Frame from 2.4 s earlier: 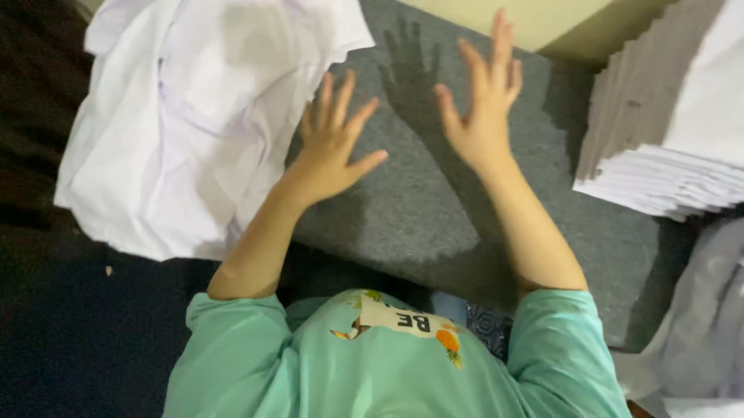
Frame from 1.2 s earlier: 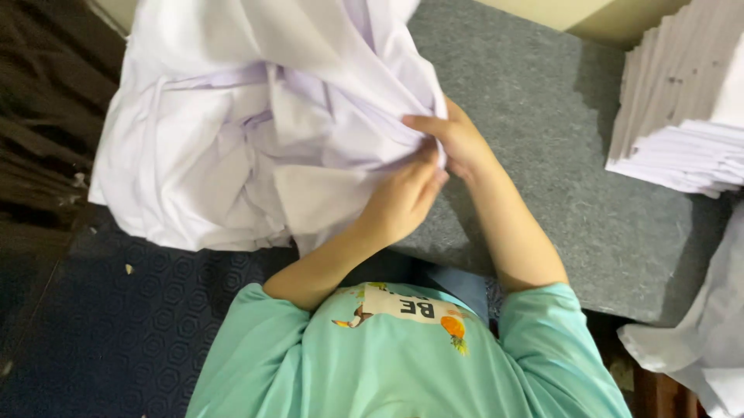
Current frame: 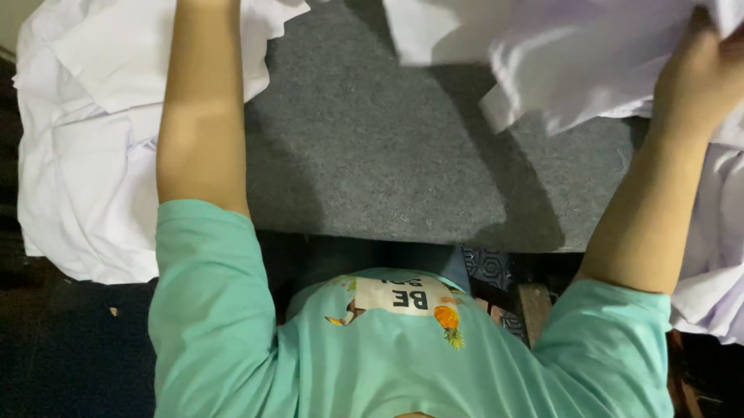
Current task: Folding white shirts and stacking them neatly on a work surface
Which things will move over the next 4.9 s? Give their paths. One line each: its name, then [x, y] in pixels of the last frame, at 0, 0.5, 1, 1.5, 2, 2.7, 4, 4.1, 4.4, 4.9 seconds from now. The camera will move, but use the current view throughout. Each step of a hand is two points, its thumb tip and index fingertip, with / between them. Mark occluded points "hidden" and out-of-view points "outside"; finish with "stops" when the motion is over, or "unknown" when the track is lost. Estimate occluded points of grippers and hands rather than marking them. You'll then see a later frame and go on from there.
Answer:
white collared shirt with pocket badge: [558, 52] [376, 98] [357, 119] [361, 115] [364, 109] [403, 57] [410, 78] [412, 80] [405, 82] [417, 94]
right hand: [692, 21]/[705, 1] [444, 211]/[438, 163] [529, 173]/[545, 146] [533, 135]/[549, 156] [563, 132]/[567, 136] [661, 46]/[689, 11] [599, 140]/[609, 113] [606, 142]/[620, 115] [599, 148]/[614, 125] [621, 151]/[652, 121]

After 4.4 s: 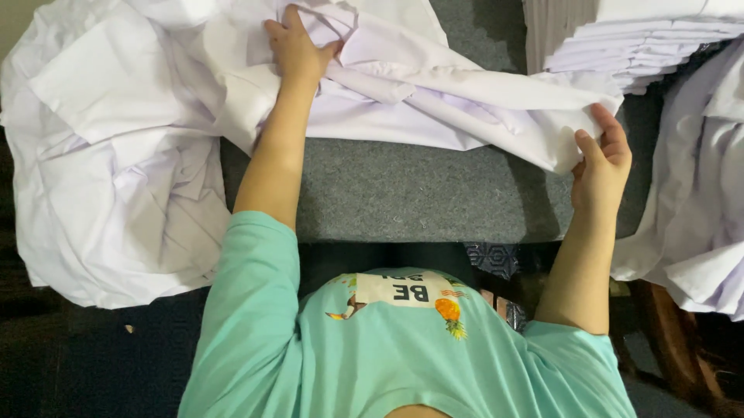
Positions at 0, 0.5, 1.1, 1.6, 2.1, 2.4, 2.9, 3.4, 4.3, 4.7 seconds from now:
white collared shirt with pocket badge: [378, 84] [380, 97] [314, 167] [329, 148] [343, 129] [343, 123] [333, 125] [304, 119] [305, 167] [316, 173]
left hand: [338, 44]/[294, 8] [220, 58]/[228, 28] [138, 175]/[109, 138] [212, 79]/[214, 51] outside [292, 77]/[245, 1] [176, 52]/[162, 13] [81, 42]/[69, 9] [158, 35]/[153, 59] [222, 134]/[218, 124]
right hand: [581, 134]/[595, 109] [603, 135]/[631, 103] [489, 131]/[488, 107] [492, 83]/[493, 78] [483, 48]/[511, 23] [475, 5]/outside [494, 13]/[490, 1] outside [496, 96]/[508, 115] [516, 96]/[527, 100]

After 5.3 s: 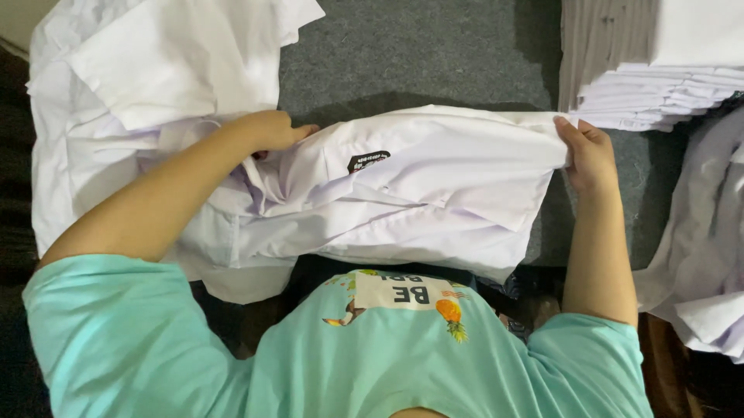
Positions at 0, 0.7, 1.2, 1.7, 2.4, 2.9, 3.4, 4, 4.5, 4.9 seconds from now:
white collared shirt with pocket badge: [360, 192] [355, 168] [353, 147] [359, 117] [340, 136] [341, 137] [342, 145] [339, 148] [351, 133] [349, 136]
left hand: [319, 130]/[280, 147] [272, 56]/[210, 6] outside outside [242, 193]/[247, 149] [187, 183]/[179, 195] [225, 185]/[190, 187] [120, 138]/[137, 123] [239, 113]/[241, 127] [110, 91]/[161, 120]
right hand: [558, 121]/[556, 129] [538, 108]/[540, 109] [549, 75]/[551, 83] [541, 47]/[553, 28] [544, 163]/[553, 163] [540, 147]/[547, 145] [551, 144]/[557, 149] [570, 139]/[575, 147] [560, 129]/[565, 129] [527, 122]/[535, 114]

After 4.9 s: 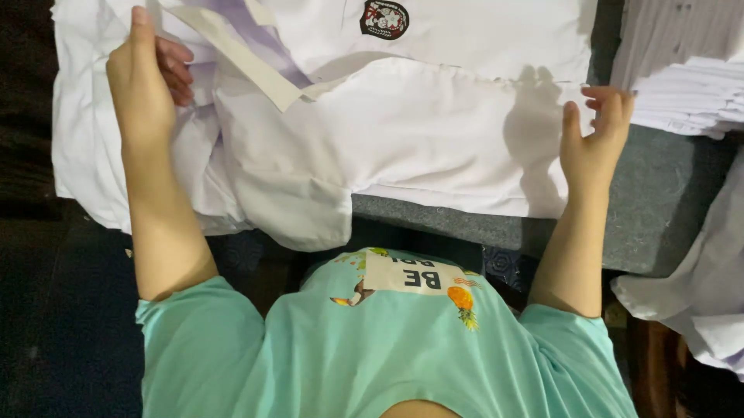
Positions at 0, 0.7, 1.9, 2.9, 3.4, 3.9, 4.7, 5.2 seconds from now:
white collared shirt with pocket badge: [378, 99] [364, 94] [366, 82] [368, 100] [372, 111] [375, 115] [378, 102] [375, 101]
left hand: [138, 15]/[187, 57] [133, 29]/[129, 14] [201, 16]/[155, 39] [226, 164]/[223, 175] [227, 184]/[213, 200] [278, 109]/[265, 62] [240, 56]/[219, 26] outside
right hand: [571, 103]/[581, 95] [449, 135]/[448, 129] [554, 169]/[573, 163] [570, 204]/[568, 209] [565, 227]/[570, 234] [586, 160]/[589, 159] [576, 129]/[581, 124] [563, 107]/[572, 113]

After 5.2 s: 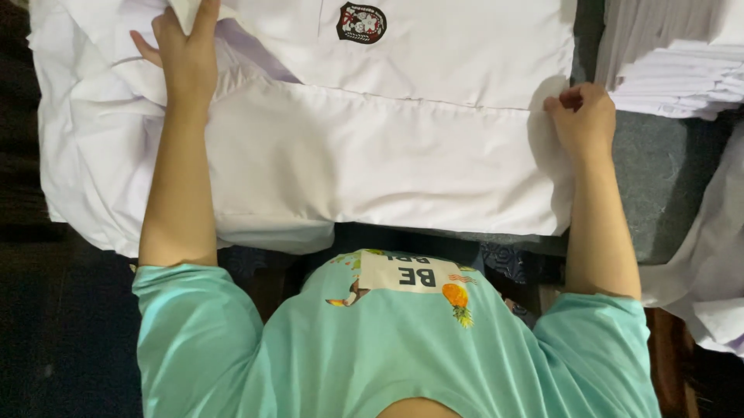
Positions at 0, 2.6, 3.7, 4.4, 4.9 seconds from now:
white collared shirt with pocket badge: [360, 104] [360, 86] [356, 94] stops
left hand: [206, 10]/outside outside [331, 72]/[304, 29] [342, 84]/[305, 29] [338, 86]/[307, 29]
right hand: [552, 98]/[562, 102] outside [542, 83]/[567, 84] [572, 81]/[569, 76] [568, 84]/[571, 74]

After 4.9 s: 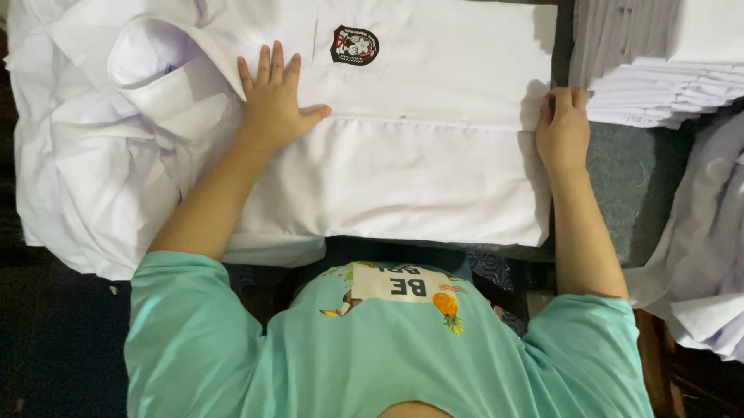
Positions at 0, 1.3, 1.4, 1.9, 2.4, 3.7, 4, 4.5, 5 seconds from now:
left hand: [328, 111]/[296, 56] [347, 29]/outside [387, 47]/[367, 12] [393, 61]/[377, 24] [404, 72]/[391, 37] [397, 139]/[395, 102] stops
right hand: [549, 106]/[552, 97] [481, 42]/[512, 6] [431, 58]/[449, 19] [512, 30]/[530, 7] [423, 107]/[452, 64] [548, 156]/[575, 145] [466, 176]/[476, 144] [520, 162]/[555, 136] [481, 154]/[487, 129]

